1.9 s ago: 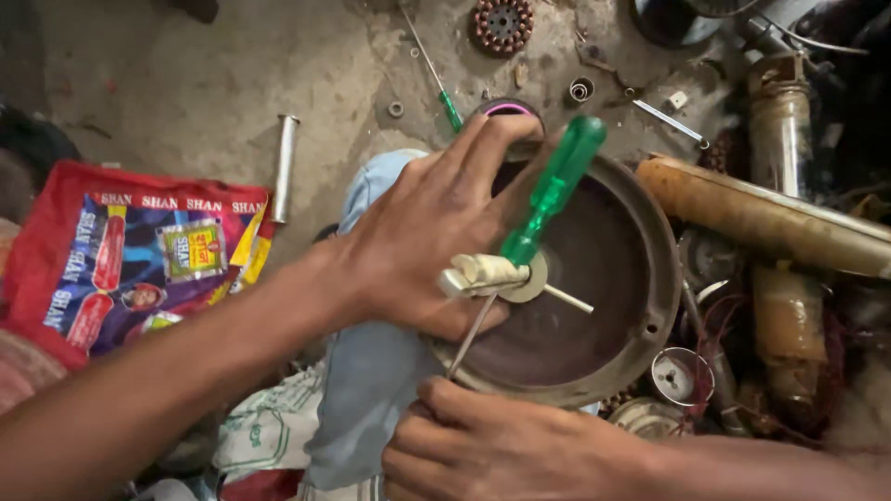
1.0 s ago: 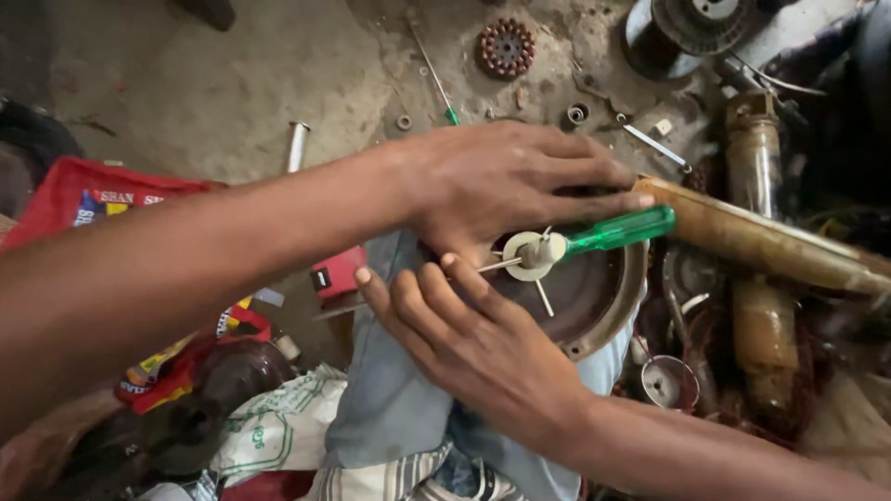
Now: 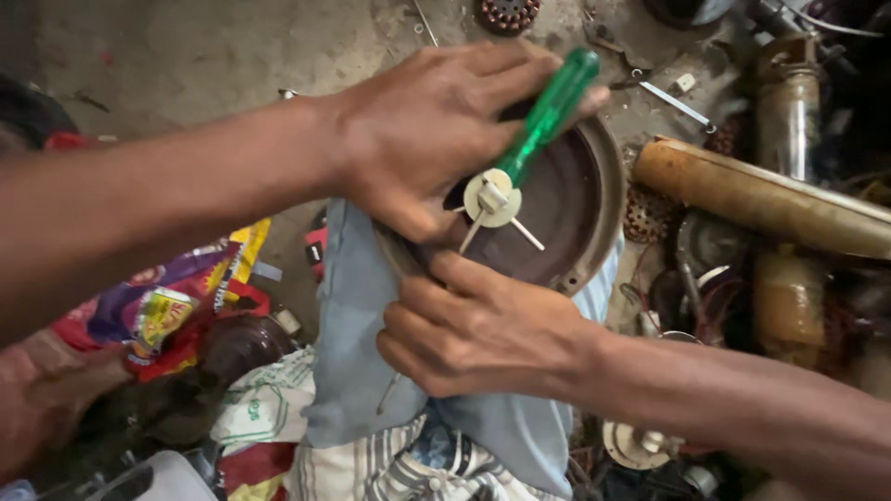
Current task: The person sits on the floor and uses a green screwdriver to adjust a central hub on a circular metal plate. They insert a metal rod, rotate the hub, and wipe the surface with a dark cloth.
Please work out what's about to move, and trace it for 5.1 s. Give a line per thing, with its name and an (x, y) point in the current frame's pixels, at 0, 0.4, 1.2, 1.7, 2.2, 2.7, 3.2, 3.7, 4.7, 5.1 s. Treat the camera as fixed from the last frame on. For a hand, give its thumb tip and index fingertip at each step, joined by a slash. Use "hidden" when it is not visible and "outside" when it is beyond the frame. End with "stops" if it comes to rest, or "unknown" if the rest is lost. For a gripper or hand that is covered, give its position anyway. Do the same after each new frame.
green-handled screwdriver: (494, 198) (490, 224) (483, 202) (488, 194) (487, 219) (481, 203) (478, 200) (490, 187) (480, 196) (486, 198)
circular metal plate with central hub and shaft: (496, 199) (490, 210) (486, 192) (480, 196) (482, 202) (481, 200) (485, 193) (479, 189) stops
left hand: (434, 208)/(594, 78) (463, 247)/(613, 158) (490, 152)/(582, 106) (457, 168)/(572, 116) (458, 170)/(540, 74) (489, 135)/(561, 69) (483, 152)/(547, 59) (431, 185)/(545, 56) (463, 151)/(536, 47) (440, 176)/(515, 31)
right hand: (426, 338)/(425, 330) (454, 340)/(348, 320) (391, 286)/(348, 252) (379, 300)/(368, 291) (411, 317)/(353, 306) (375, 292)/(340, 272) (381, 316)/(398, 294) (359, 307)/(379, 271) (356, 332)/(390, 298) (379, 329)/(382, 303)

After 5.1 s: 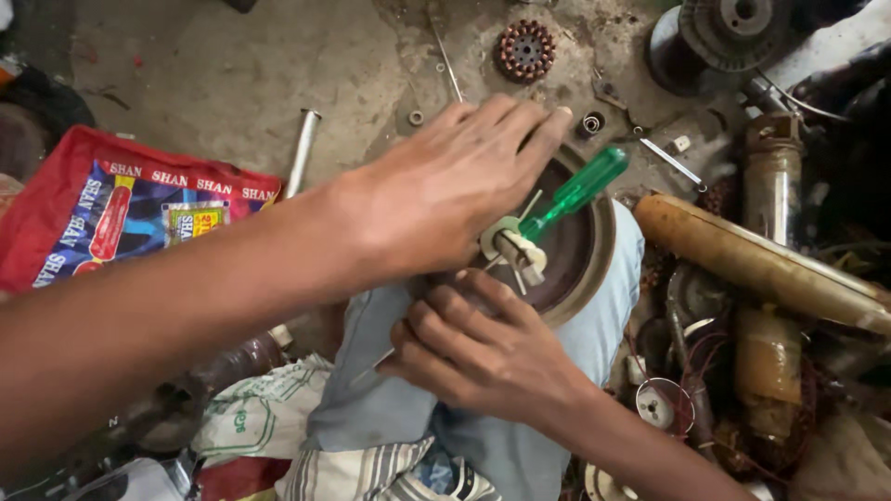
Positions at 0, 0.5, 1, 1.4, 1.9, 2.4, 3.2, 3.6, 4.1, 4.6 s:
green-handled screwdriver: (512, 244) (519, 233) (521, 230) (577, 220) (580, 237) (583, 276) (567, 297) (551, 283) (546, 287) (534, 294)
circular metal plate with central hub and shaft: (504, 237) (517, 233) (520, 229) (584, 225) (576, 220) (550, 249) (565, 249) (562, 247) (564, 262) (559, 269)
left hand: (469, 217)/(556, 101) (502, 257)/(554, 111) (497, 244)/(548, 110) (551, 262)/(536, 117) (561, 256)/(545, 89) (552, 290)/(493, 123) (560, 258)/(483, 139) (552, 243)/(496, 119) (558, 262)/(521, 124) (556, 272)/(540, 128)
right hand: (399, 357)/(406, 332) (424, 334)/(431, 331) (414, 374)/(477, 348) (570, 380)/(592, 336) (587, 355)/(604, 348) (598, 349)/(611, 341) (592, 315)/(620, 350) (573, 367)/(576, 361) (533, 365)/(558, 324) (489, 365)/(524, 326)

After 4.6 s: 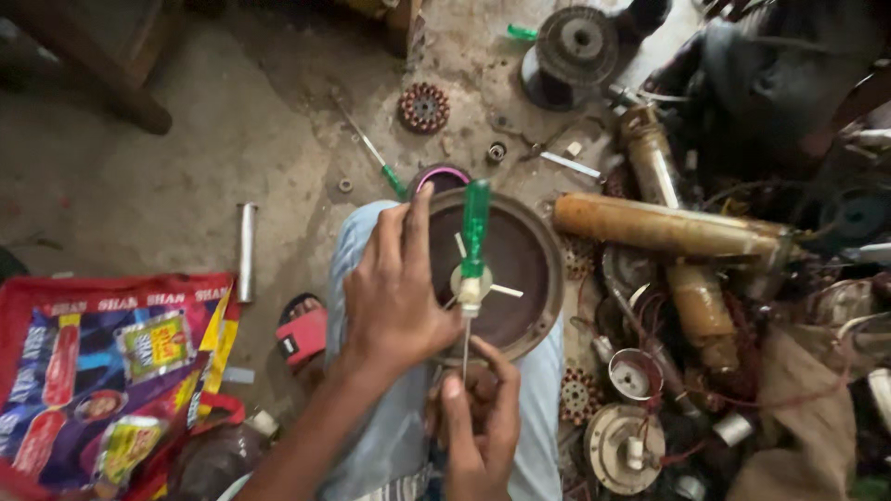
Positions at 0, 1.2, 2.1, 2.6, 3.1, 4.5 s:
green-handled screwdriver: (469, 306) (450, 292) (436, 301) (499, 266) (555, 236) (565, 192)
circular metal plate with central hub and shaft: (476, 278) (450, 279) (425, 294) (421, 295) (433, 290) (412, 276)
left hand: (478, 282)/(425, 175) (430, 375)/(430, 374) (379, 353)/(370, 334) (466, 358)/(327, 288) (445, 319)/(332, 243) (414, 324)/(328, 205)
right hand: (449, 378)/(470, 336) (495, 311)/(433, 255) (513, 283)/(523, 247) (596, 210)/(602, 182) (696, 160)/(672, 153) (685, 99)/(660, 126)

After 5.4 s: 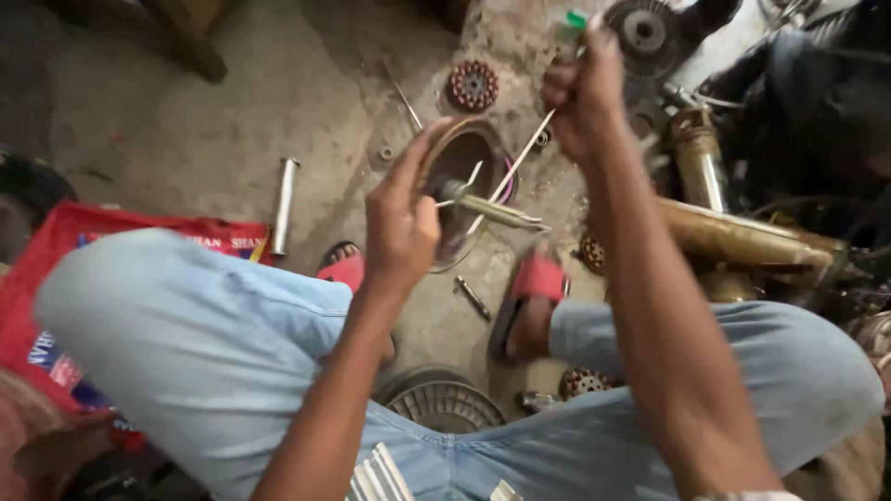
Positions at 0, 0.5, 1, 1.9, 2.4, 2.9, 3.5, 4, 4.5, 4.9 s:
green-handled screwdriver: (526, 150) (462, 230) (461, 214) (425, 233) (419, 247) (449, 275) (469, 271) (465, 260) (425, 242) (432, 238)
circular metal plate with central hub and shaft: (457, 193) (418, 255) (424, 237) (438, 250) (444, 252) (451, 242) (462, 253) (453, 249) (424, 243) (432, 243)
left hand: (417, 206)/(435, 132) (407, 232)/(402, 224) (411, 226)/(406, 211) (419, 244)/(409, 227) (416, 238)/(416, 225) (438, 219)/(435, 207) (434, 255)/(419, 255) (429, 241)/(410, 231) (399, 223)/(395, 196) (406, 223)/(395, 214)
right hand: (595, 19)/(577, 38) (493, 145)/(482, 161) (487, 114)/(480, 139) (357, 186)/(360, 195) (351, 270)/(359, 277) (416, 335)/(418, 323) (492, 344)/(480, 303) (460, 304)/(470, 301) (420, 269)/(432, 283) (435, 268)/(445, 278)

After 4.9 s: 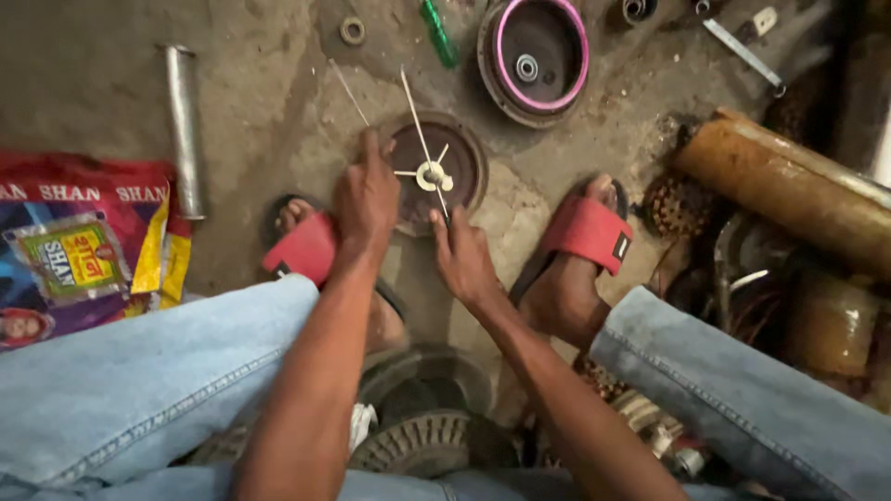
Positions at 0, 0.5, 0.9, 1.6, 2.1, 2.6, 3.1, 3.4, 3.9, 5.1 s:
green-handled screwdriver: (430, 164) (436, 183) (428, 149) (412, 155) (415, 162) (414, 168) (442, 175) (459, 185) (438, 172) (454, 150)
circular metal plate with central hub and shaft: (430, 174) (429, 193) (425, 160) (427, 176) (420, 200) (406, 194) (422, 188) (442, 192) (414, 188) (434, 170)
left hand: (391, 141)/(372, 124) (386, 164)/(367, 169) (416, 192)/(360, 125) (403, 176)/(376, 122) (403, 197)/(379, 152) (386, 197)/(383, 152) (423, 142)/(435, 135) (457, 143)/(460, 141) (437, 137)/(438, 140) (453, 121)/(456, 120)
right hand: (433, 214)/(447, 224) (420, 225)/(423, 232) (445, 203)/(458, 200) (457, 211)/(477, 140) (437, 203)/(446, 187) (423, 198)/(425, 189) (438, 208)/(452, 211) (437, 211)/(459, 194) (418, 214)/(435, 194) (435, 190)/(436, 159)

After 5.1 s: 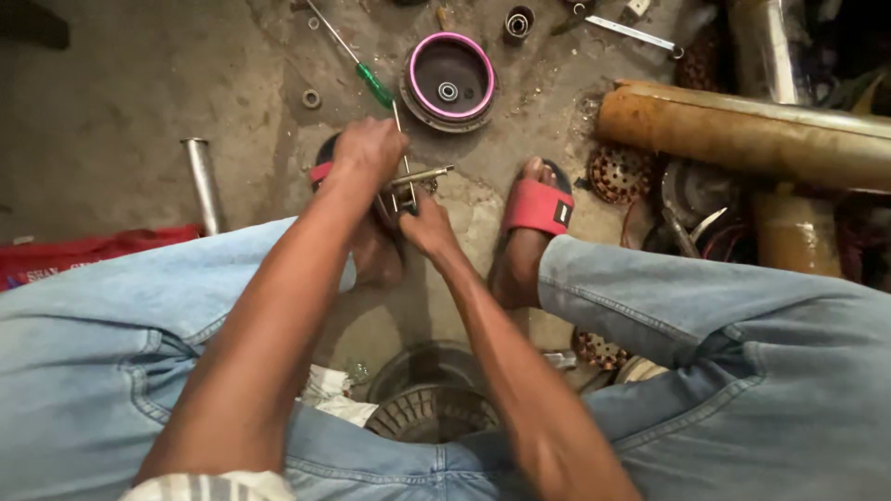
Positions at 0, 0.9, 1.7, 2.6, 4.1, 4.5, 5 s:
green-handled screwdriver: (406, 170) (415, 179) (411, 171) (366, 167) (399, 166) (391, 163) (408, 183)
circular metal plate with central hub and shaft: (390, 188) (392, 193) (405, 187) (374, 171) (403, 187) (398, 186) (394, 183)
left hand: (393, 146)/(398, 146) (398, 192)/(387, 189) (401, 195)/(386, 185) (374, 194)/(370, 190) (405, 206)/(378, 215) (436, 226)/(436, 231) (412, 202)/(390, 184)
right hand: (397, 205)/(396, 181) (411, 208)/(419, 192) (395, 198)/(416, 192) (362, 170)/(376, 162) (429, 189)/(444, 170) (401, 207)/(422, 187) (437, 187)/(421, 142)

